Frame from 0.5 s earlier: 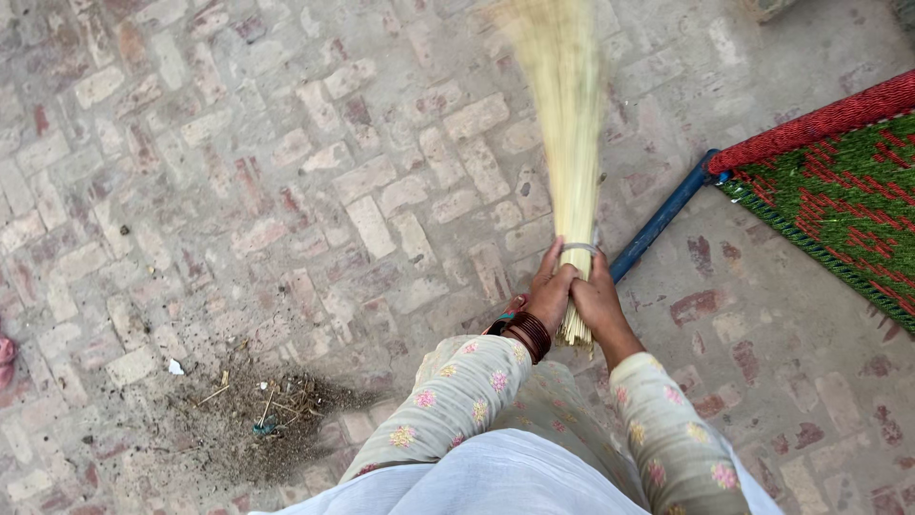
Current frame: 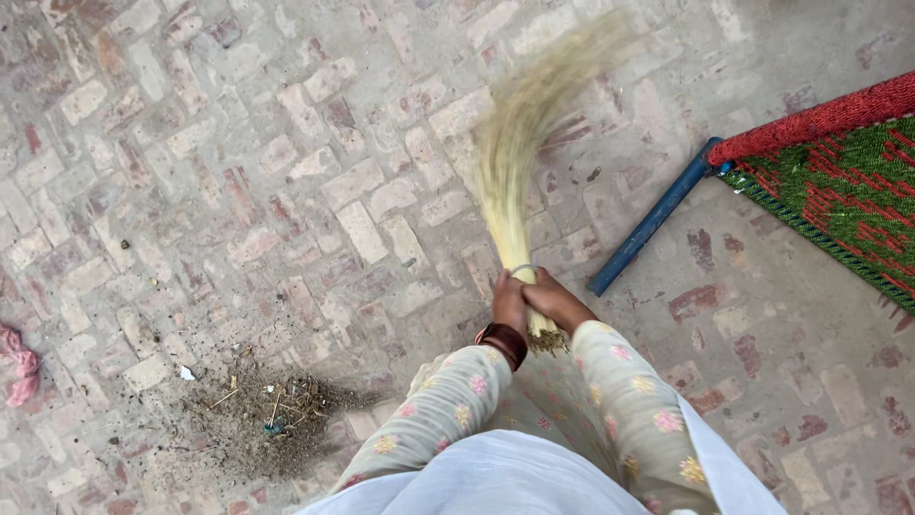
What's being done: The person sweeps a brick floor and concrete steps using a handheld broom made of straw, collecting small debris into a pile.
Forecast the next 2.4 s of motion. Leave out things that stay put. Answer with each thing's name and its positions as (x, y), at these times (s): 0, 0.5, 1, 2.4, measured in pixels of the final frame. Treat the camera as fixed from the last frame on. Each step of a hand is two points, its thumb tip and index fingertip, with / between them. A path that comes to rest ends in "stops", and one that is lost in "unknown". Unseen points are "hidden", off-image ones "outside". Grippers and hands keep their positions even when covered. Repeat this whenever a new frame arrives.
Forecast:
straw hand broom: (505, 186) (661, 75) outside outside
left hand: (516, 277)/(510, 264) (588, 199)/(592, 171) (500, 97)/(496, 92) outside
right hand: (521, 285)/(527, 272) (584, 206)/(605, 181) (497, 103)/(510, 100) outside

